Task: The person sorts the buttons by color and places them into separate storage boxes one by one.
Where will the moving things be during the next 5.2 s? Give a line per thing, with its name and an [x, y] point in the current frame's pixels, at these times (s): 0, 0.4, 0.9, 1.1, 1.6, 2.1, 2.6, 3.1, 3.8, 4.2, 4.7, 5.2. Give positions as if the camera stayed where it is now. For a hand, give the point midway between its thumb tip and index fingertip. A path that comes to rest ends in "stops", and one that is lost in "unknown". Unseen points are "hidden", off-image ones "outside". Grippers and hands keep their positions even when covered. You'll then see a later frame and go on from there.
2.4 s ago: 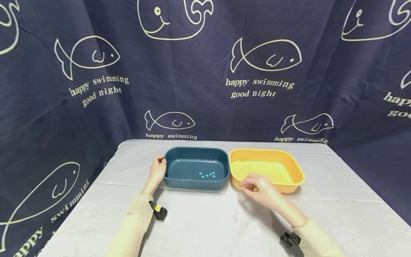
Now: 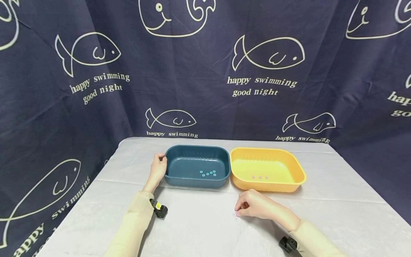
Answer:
small pink button: [236, 211] [236, 211] [236, 208] [236, 203] [236, 193] [241, 183] [247, 176] [253, 172] [260, 170] [263, 169] [266, 169] [269, 169]
right hand: [241, 215] [241, 214] [241, 209] [241, 206] [241, 195] [245, 186] [252, 178] [258, 172] [265, 171] [268, 169] [272, 169] [274, 169]

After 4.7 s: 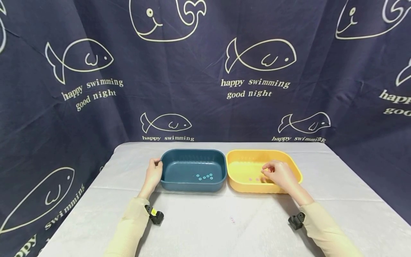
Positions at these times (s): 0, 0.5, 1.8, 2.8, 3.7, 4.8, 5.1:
right hand: [267, 171] [270, 170] [268, 169] [251, 175] [240, 187] [235, 202] [234, 208]

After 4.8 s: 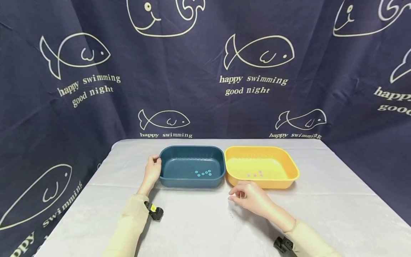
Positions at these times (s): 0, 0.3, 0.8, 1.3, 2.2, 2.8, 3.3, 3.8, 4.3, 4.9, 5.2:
small pink button: [230, 215] [230, 215] [230, 215] [229, 215] [229, 214] [229, 211] [229, 204] [228, 200] [230, 192] [232, 182] [234, 177]
right hand: [234, 198] [233, 203] [235, 214] [234, 215] [234, 212] [234, 213] [233, 208] [232, 203] [234, 195] [237, 185] [238, 179]

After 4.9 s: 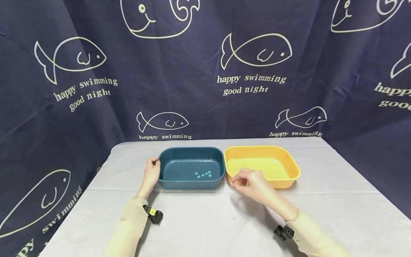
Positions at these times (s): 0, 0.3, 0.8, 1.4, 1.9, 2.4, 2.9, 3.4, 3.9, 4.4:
small pink button: [231, 183] [234, 178] [236, 171] [239, 168] [240, 168] [241, 168] hidden hidden hidden hidden
right hand: [236, 186] [237, 180] [240, 172] [243, 169] [245, 169] [246, 167] [247, 167] [247, 168] [242, 172] [239, 176]

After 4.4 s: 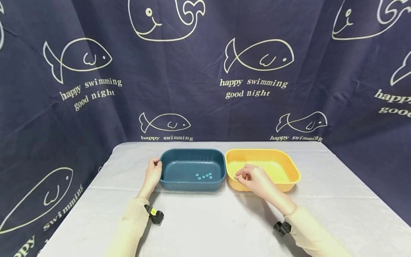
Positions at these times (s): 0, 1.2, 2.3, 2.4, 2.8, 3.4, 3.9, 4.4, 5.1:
small pink button: [234, 221] [234, 221] [234, 221] [234, 221] [234, 221] [234, 221] [234, 221] [230, 218] [233, 202]
right hand: [240, 178] [235, 195] [238, 208] [237, 210] [237, 221] [237, 223] [238, 223] [235, 220] [238, 204]

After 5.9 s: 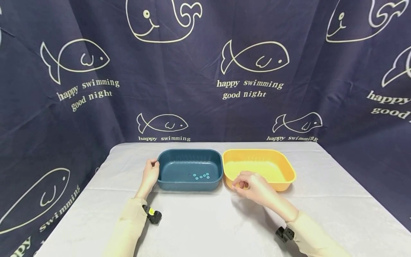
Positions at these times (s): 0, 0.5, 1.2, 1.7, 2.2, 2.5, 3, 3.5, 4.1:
small pink button: [232, 186] [238, 179] [242, 174] [244, 172] [246, 171] stops
right hand: [238, 189] [242, 181] [247, 175] [249, 173] [251, 172] [252, 170] [254, 170] stops

